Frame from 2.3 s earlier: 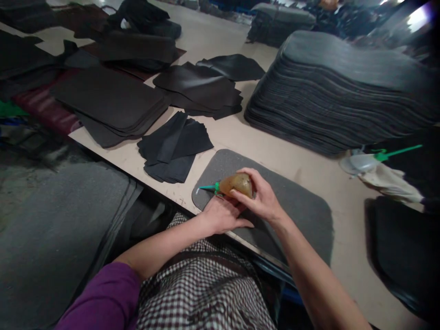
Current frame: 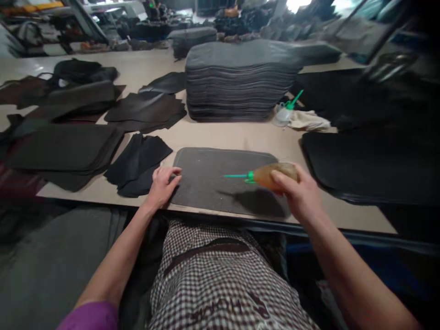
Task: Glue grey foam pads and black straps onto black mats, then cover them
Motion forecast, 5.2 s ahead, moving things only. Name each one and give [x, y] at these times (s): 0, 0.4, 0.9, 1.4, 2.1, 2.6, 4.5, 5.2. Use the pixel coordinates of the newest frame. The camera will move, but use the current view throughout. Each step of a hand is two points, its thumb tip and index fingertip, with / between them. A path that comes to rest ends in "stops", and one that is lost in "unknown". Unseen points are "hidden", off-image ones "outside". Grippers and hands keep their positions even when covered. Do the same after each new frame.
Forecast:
amber glue bottle with green nozzle: [272, 176] [204, 191] [234, 196] [336, 219] [338, 203] [323, 178] [315, 184] [315, 184]
left hand: [180, 178]/[181, 174] [173, 192]/[171, 190] [173, 193]/[171, 190] [173, 188]/[168, 187] [235, 193]/[235, 182] [235, 192]/[235, 181] [116, 147]/[118, 145] [251, 198]/[244, 207]
right hand: [273, 173]/[273, 170] [193, 196]/[203, 184] [225, 201]/[235, 189] [338, 222]/[344, 211] [346, 201]/[353, 197] [333, 176]/[341, 174] unknown

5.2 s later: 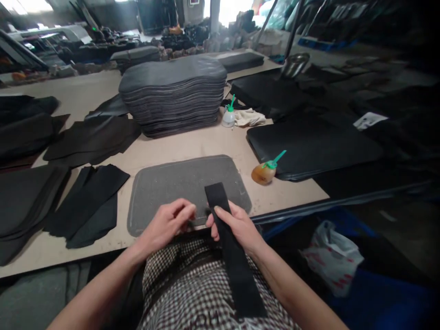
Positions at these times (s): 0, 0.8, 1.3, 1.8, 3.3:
black strap: [234, 249] [215, 191] [214, 188] [214, 188] [203, 187]
left hand: [197, 212]/[197, 221] [204, 159]/[201, 161] [206, 159]/[202, 159] [207, 158]/[205, 161] [102, 196]/[102, 193]
right hand: [215, 207]/[211, 214] [226, 203]/[225, 199] [223, 201]/[222, 198] [222, 204]/[225, 202] [208, 213]/[206, 208]

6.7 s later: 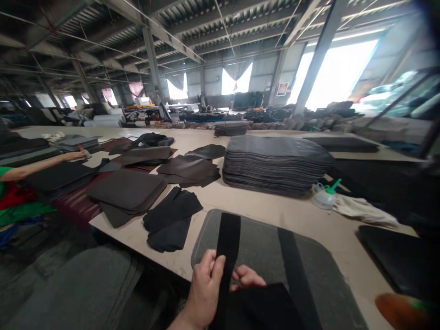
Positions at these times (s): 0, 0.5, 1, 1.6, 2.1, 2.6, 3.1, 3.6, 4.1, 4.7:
black strap: [261, 307] hidden hidden [247, 310] [230, 291] [236, 250] [235, 250] [232, 246] [228, 245] [228, 245]
black strap: [228, 252] [235, 260] [169, 209] hidden hidden hidden hidden hidden hidden hidden
left hand: [224, 257]/[225, 268] [229, 260]/[223, 271] [176, 194]/[175, 188] [237, 272]/[237, 285] [228, 231]/[227, 234] [235, 214]/[233, 214] [234, 215]/[231, 213] stops

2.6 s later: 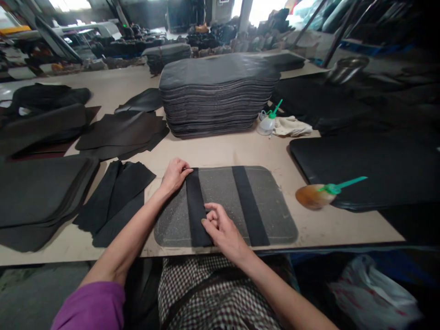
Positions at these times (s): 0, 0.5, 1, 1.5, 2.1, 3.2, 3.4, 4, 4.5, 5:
right hand: [204, 220]/[204, 210] [202, 220]/[201, 211] [196, 228]/[201, 214] [194, 232]/[195, 216] [195, 233]/[194, 217] [190, 228]/[185, 230] [191, 228]/[185, 229] [192, 228]/[185, 229] [189, 230]/[185, 230] [189, 234]/[186, 230]

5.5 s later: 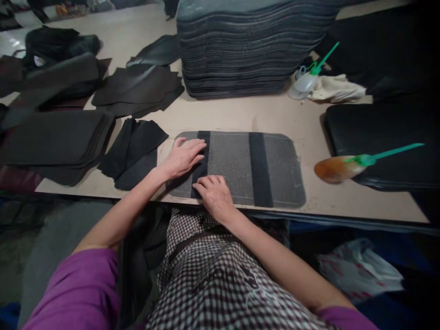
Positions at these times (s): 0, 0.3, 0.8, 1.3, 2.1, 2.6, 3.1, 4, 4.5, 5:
amber glue bottle with green nozzle: [339, 168] [339, 168] [339, 168] [339, 168] [349, 169] outside outside stops
black strap: [201, 164] [205, 167] [205, 168] [211, 171] [254, 156] stops
black cover mat with printed lettering: [385, 139] [385, 139] [385, 139] [385, 139] [385, 139] [385, 139] [385, 139] outside outside outside
left hand: [201, 155]/[206, 146] [202, 169]/[206, 160] [201, 166]/[203, 159] [209, 150]/[206, 144] [265, 168]/[265, 162] [317, 169]/[320, 161] [359, 155]/[362, 154] [358, 151]/[348, 151] [376, 145]/[355, 133] [393, 121]/[386, 117]
right hand: [199, 189]/[194, 186] [204, 194]/[197, 191] [205, 207]/[200, 205] [368, 200]/[359, 196] [340, 177]/[369, 162] outside outside [386, 155]/[394, 156] outside/[427, 163] [375, 151]/[387, 142]

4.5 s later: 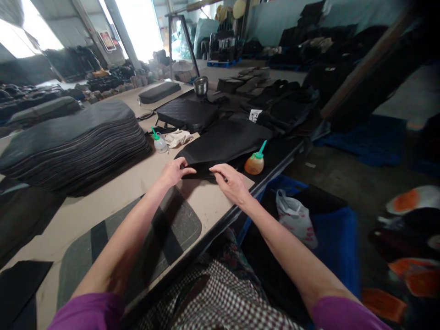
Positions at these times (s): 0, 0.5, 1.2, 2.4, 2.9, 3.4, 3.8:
black cover mat with printed lettering: [223, 142] [221, 141] [206, 145] [112, 190] [137, 226] [131, 241] [131, 246]
left hand: [196, 170]/[185, 169] [184, 162]/[182, 160] [135, 167]/[128, 160] [9, 275]/outside [64, 294]/[40, 283] [62, 315]/[37, 302] [66, 321]/[41, 307]
right hand: [217, 174]/[209, 172] [205, 168]/[207, 160] [236, 142]/[213, 151] [164, 186]/[172, 182] [177, 210]/[180, 198] [184, 218]/[183, 204] [188, 223]/[186, 211]

